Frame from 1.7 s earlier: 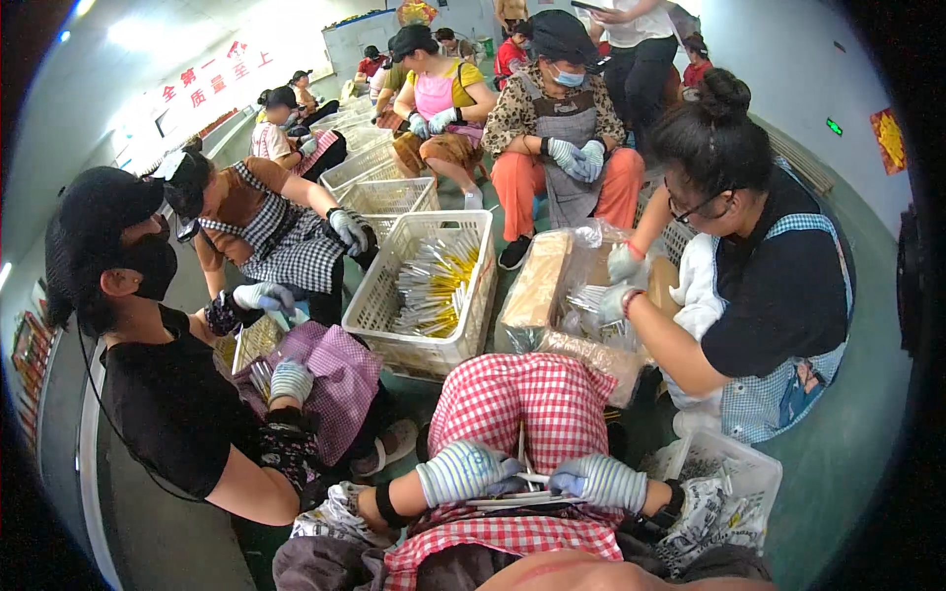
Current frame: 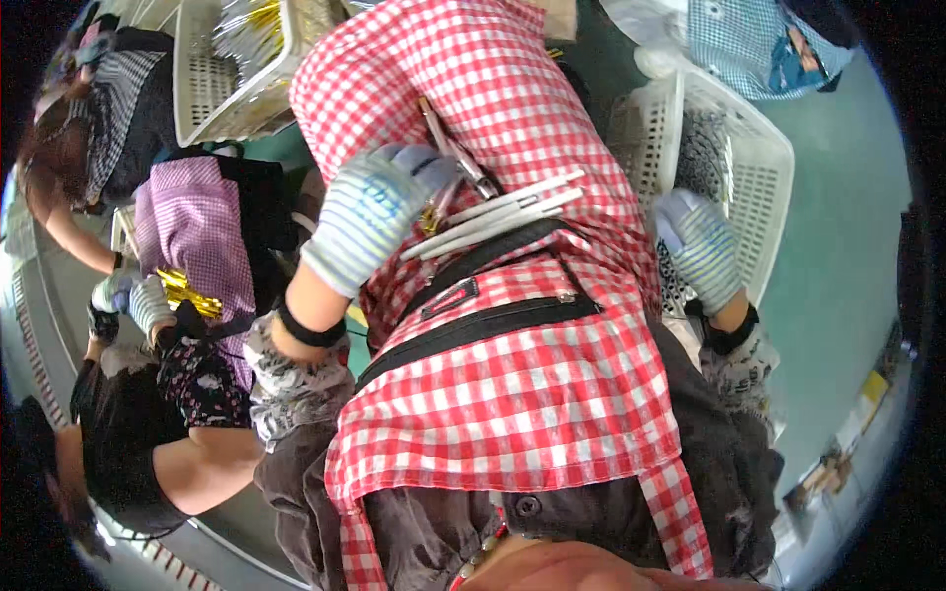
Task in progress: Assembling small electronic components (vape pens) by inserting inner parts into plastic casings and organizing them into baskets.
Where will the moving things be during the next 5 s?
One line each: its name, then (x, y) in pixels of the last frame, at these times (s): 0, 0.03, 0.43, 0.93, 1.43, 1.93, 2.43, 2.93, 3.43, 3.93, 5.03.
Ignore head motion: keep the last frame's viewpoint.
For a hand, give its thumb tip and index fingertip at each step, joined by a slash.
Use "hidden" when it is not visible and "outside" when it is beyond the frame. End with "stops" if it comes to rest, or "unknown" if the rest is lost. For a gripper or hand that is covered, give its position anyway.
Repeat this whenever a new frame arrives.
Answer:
white pen tube: (510, 197) (510, 197) (535, 178) (605, 128) (590, 87) (543, 182) (528, 231) (550, 156) hidden hidden hidden
silver cap with gold band: hidden hidden hidden (380, 136) (380, 127) (431, 205) (434, 245) (490, 164) hidden hidden hidden
white pen tube: hidden hidden hidden hidden hidden hidden hidden hidden (521, 211) (521, 211) (509, 134)
left hand: (425, 187)/(448, 159) (423, 185)/(447, 157) (484, 183)/(488, 169) (375, 165)/(364, 148) (347, 165)/(359, 116) (424, 227)/(429, 183) (414, 262)/(419, 219) (491, 188)/(488, 149) (444, 147)/(471, 119) (433, 157)/(452, 141) (310, 134)/(317, 98)
right hand: (666, 238)/(666, 224) (648, 207)/(644, 188) (502, 220)/(498, 212) (602, 178)/(600, 127) (669, 94)/(644, 74) (594, 194)/(575, 168) (542, 235)/(531, 249) (534, 169)/(544, 155) (729, 282)/(727, 273) (702, 309)/(704, 300) (489, 145)/(472, 133)

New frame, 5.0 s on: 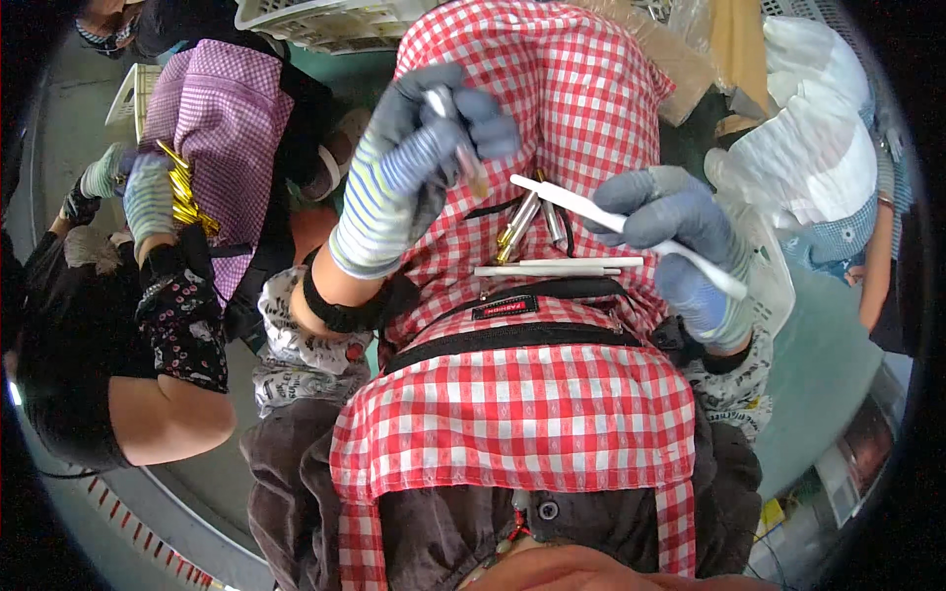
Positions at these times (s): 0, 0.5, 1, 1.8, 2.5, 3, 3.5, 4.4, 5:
white pen tube: (628, 228) (606, 255) (600, 272) (631, 207) (625, 264) (604, 292) hidden hidden hidden
silver cap with gold band: (458, 143) (487, 132) (478, 162) (437, 125) (543, 256) (599, 292) hidden hidden hidden
white pen tube: (573, 263) (573, 263) (573, 263) (573, 263) (573, 263) (573, 263) (573, 263) (573, 263) (649, 271)
left hand: (448, 117)/(463, 71) (437, 107)/(456, 83) (432, 135)/(446, 95) (373, 115)/(361, 59) (519, 280)/(535, 238) (577, 303)/(603, 272) (516, 251)/(528, 221) (520, 217)/(546, 193) (529, 229)/(540, 200)
right hand: (638, 261)/(631, 240) (606, 304)/(603, 293) (623, 370)/(622, 370) (682, 303)/(704, 233) (644, 294)/(654, 273) (616, 309)/(612, 284) (673, 369)/(676, 366) (636, 280)/(630, 253) (546, 273)/(540, 262)

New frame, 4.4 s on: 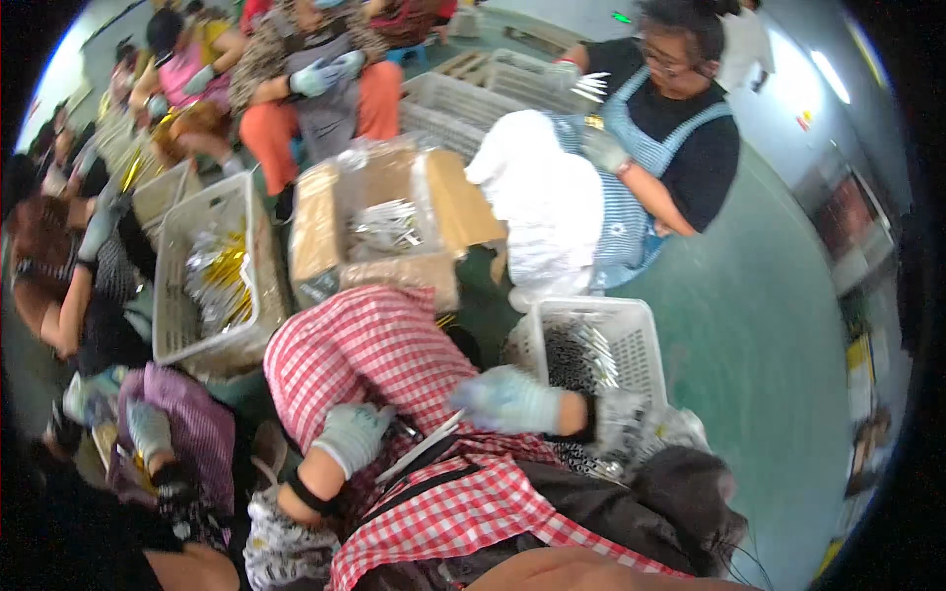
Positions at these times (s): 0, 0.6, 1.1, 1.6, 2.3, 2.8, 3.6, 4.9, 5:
white pen tube: (430, 439) (451, 408) (475, 370) (469, 369) (431, 399) (426, 429) (462, 435) hidden hidden
silver cap with gold band: hidden hidden (364, 408) (347, 395) (345, 396) (368, 449) (421, 445) hidden hidden
left hand: (386, 432)/(395, 410) (395, 436)/(395, 416) (356, 423)/(356, 396) (342, 399)/(342, 384) (330, 389)/(337, 386) (372, 467)/(366, 438) (407, 456)/(409, 434) (395, 463)/(396, 430) (390, 461)/(393, 428)
right hand: (474, 414)/(457, 404) (425, 454)/(421, 451) (464, 383)/(467, 373) (469, 376)/(466, 362) (445, 402)/(441, 390) (441, 423)/(435, 414) (452, 439)/(453, 439) (611, 447)/(616, 449) (613, 449)/(614, 449)

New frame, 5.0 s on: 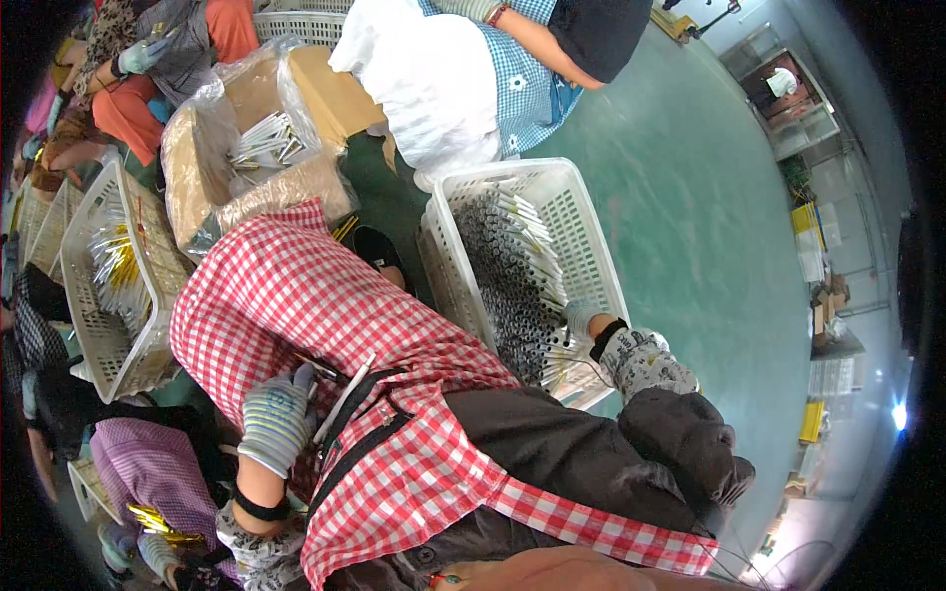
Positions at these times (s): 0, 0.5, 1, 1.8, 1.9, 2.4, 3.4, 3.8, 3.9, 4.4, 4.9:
white pen tube: (344, 397) (344, 397) (346, 410) (363, 375) (365, 376) (369, 368) (532, 261) hidden hidden hidden hidden
silver cap with gold band: hidden (240, 399) (264, 419) (298, 412) (317, 425) (310, 416) hidden hidden hidden hidden hidden
left hand: (311, 407)/(300, 366) (258, 401)/(240, 362) (255, 430)/(236, 422) (281, 427)/(283, 396) (311, 445)/(307, 409) (315, 441)/(299, 408) (296, 409)/(294, 377) (296, 405)/(293, 380) (296, 400)/(295, 385) (312, 402)/(311, 389) (324, 409)/(327, 397)
right hand: (566, 318)/(567, 317) (399, 332)/(385, 318) (365, 380)/(352, 374) (347, 390)/(348, 398) (356, 390)/(345, 397) (393, 365)/(381, 344) (542, 246)/(533, 241) (570, 277)/(571, 276) (569, 281)/(571, 280) (561, 296)/(556, 289) (582, 258)/(579, 265)

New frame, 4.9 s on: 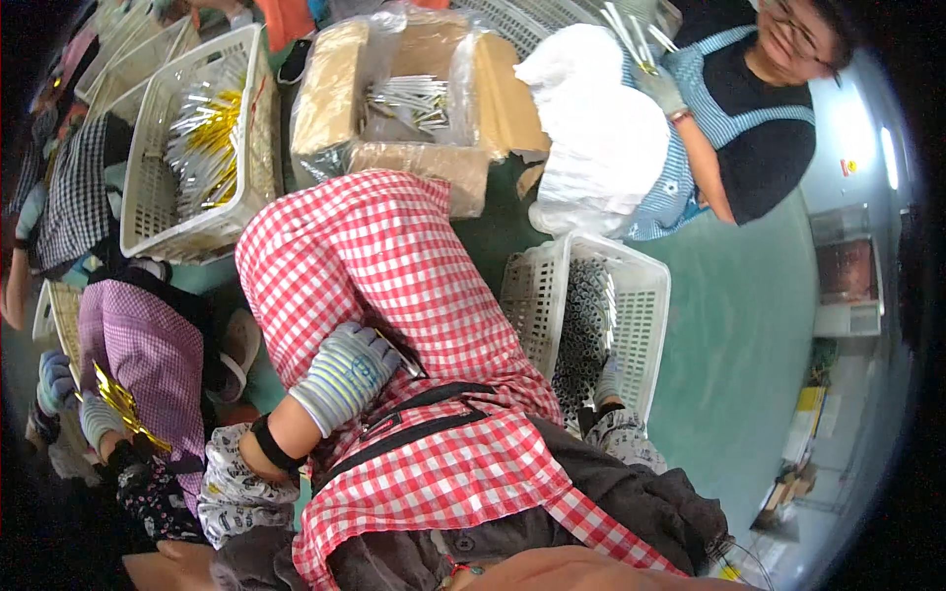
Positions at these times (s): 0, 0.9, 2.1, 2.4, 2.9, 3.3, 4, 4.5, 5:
bunch of white pen tubes: hidden (443, 103) (457, 125) (475, 89) (399, 283) (396, 430) (433, 342) hidden hidden
left hand: (394, 363)/(400, 352) (397, 369)/(419, 347) (259, 345)/(278, 309) (306, 369)/(328, 334) (267, 293)/(266, 266) (405, 401)/(403, 335) (400, 383)/(414, 345) (389, 369)/(408, 337) (390, 365)/(410, 333)
right hand: (625, 367)/(617, 368) (476, 133)/(477, 118) (470, 136)/(470, 130) (475, 113)/(479, 107) (457, 288)/(411, 255) (420, 415)/(391, 391) (467, 132)/(480, 114) (462, 155)/(481, 118) (464, 146)/(474, 126)

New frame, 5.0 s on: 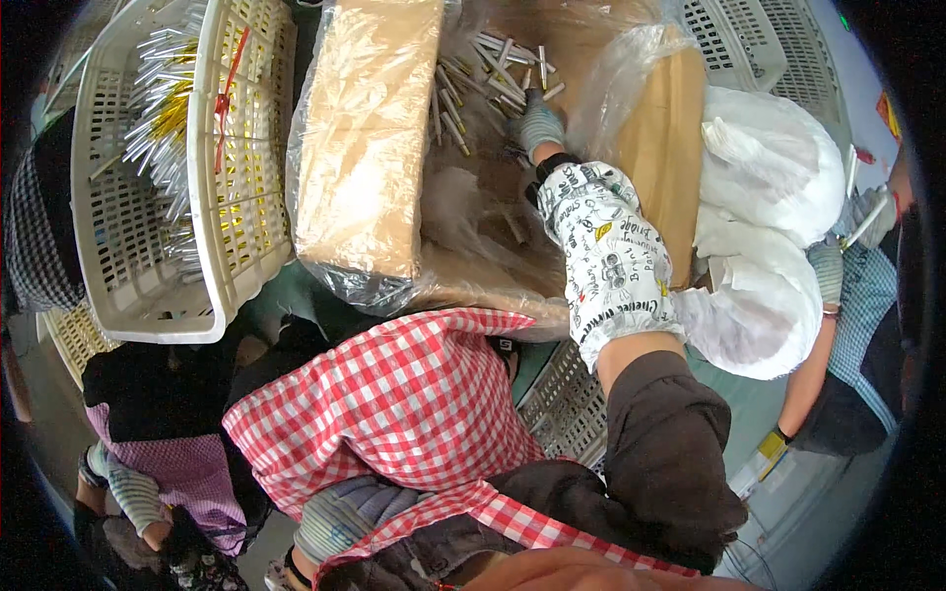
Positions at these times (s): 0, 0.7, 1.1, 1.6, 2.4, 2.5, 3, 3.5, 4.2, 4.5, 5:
bunch of white pen tubes: hidden hidden (408, 496) (378, 486) (374, 508) stops
bunch of silver caps: (514, 92) (511, 64) (391, 429) (348, 441) (364, 508) stops
white pen tube: hidden hidden hidden hidden (393, 485) (440, 456) (431, 472) (423, 506) (433, 515) (426, 508) (422, 491)
silver cap with gold band: hidden hidden hidden hidden hidden hidden hidden (336, 526) (345, 548) (325, 536) (355, 501)
right hand: (513, 121)/(531, 92) (518, 111)/(523, 68) (435, 436)/(410, 405) (410, 430)/(356, 425) (417, 511)/(415, 489) (450, 482)/(446, 463) (455, 488)/(452, 467) (446, 514)/(433, 500) (453, 517)/(436, 514) (452, 514)/(437, 512) (433, 502)/(437, 485)

